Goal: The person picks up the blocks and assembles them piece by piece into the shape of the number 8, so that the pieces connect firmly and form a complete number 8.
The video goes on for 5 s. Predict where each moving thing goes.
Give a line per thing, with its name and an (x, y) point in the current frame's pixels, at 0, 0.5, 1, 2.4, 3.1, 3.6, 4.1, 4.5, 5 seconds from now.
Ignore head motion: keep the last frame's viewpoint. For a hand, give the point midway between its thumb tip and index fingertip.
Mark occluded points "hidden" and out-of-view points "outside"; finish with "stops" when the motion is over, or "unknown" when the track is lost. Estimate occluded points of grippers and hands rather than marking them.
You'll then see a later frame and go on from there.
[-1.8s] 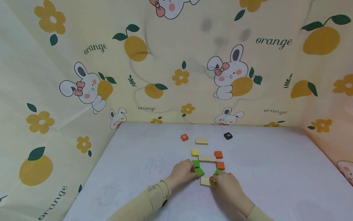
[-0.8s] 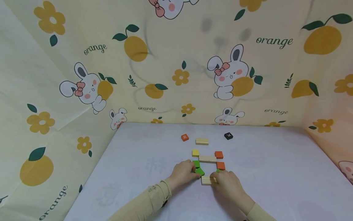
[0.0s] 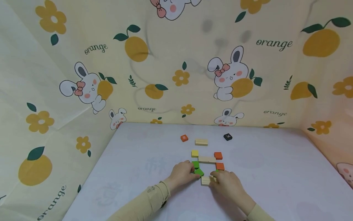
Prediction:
black letter tile: (228, 137) (228, 137) (227, 137) (224, 140) (215, 147) stops
left hand: (199, 175) (199, 176) (199, 176) (199, 175) (199, 175) (199, 175) (194, 172) (189, 150) (187, 139)
right hand: (214, 180) (223, 155) (232, 138) (229, 139) (220, 146) stops

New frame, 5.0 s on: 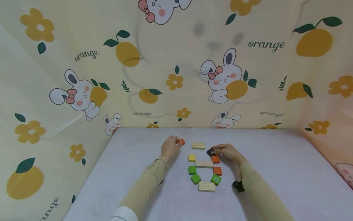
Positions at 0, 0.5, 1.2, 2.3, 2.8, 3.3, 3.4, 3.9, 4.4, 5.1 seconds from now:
orange letter tile: (181, 142) (181, 142) (181, 142) (189, 149) (192, 150) stops
left hand: (183, 144) (182, 142) (184, 141) (191, 148) (195, 150) stops
right hand: (216, 150) (216, 150) (216, 150) (216, 151) (216, 150) (216, 150) (216, 150) (216, 150) (216, 148) (206, 142)

